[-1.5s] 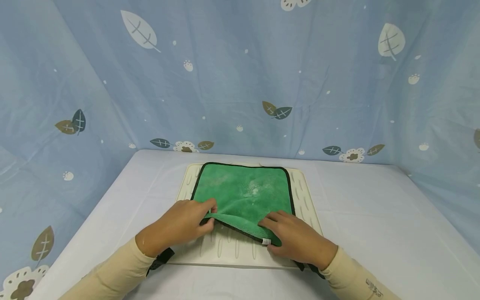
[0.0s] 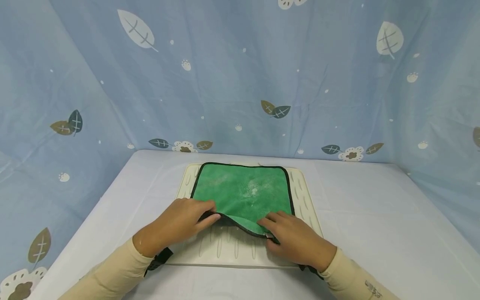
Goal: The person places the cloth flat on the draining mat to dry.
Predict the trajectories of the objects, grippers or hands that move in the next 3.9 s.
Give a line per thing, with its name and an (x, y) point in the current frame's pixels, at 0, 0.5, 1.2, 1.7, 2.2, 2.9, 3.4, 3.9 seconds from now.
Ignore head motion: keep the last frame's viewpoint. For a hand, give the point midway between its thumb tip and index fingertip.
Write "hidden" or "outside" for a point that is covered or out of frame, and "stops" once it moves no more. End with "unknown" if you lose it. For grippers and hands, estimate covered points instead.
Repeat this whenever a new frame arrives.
left hand: (212, 221) (211, 224) (214, 227) (215, 231) (217, 237) (216, 243) (216, 247) (216, 248)
right hand: (260, 234) (264, 231) (267, 236) (269, 242) (276, 245) (278, 249) stops

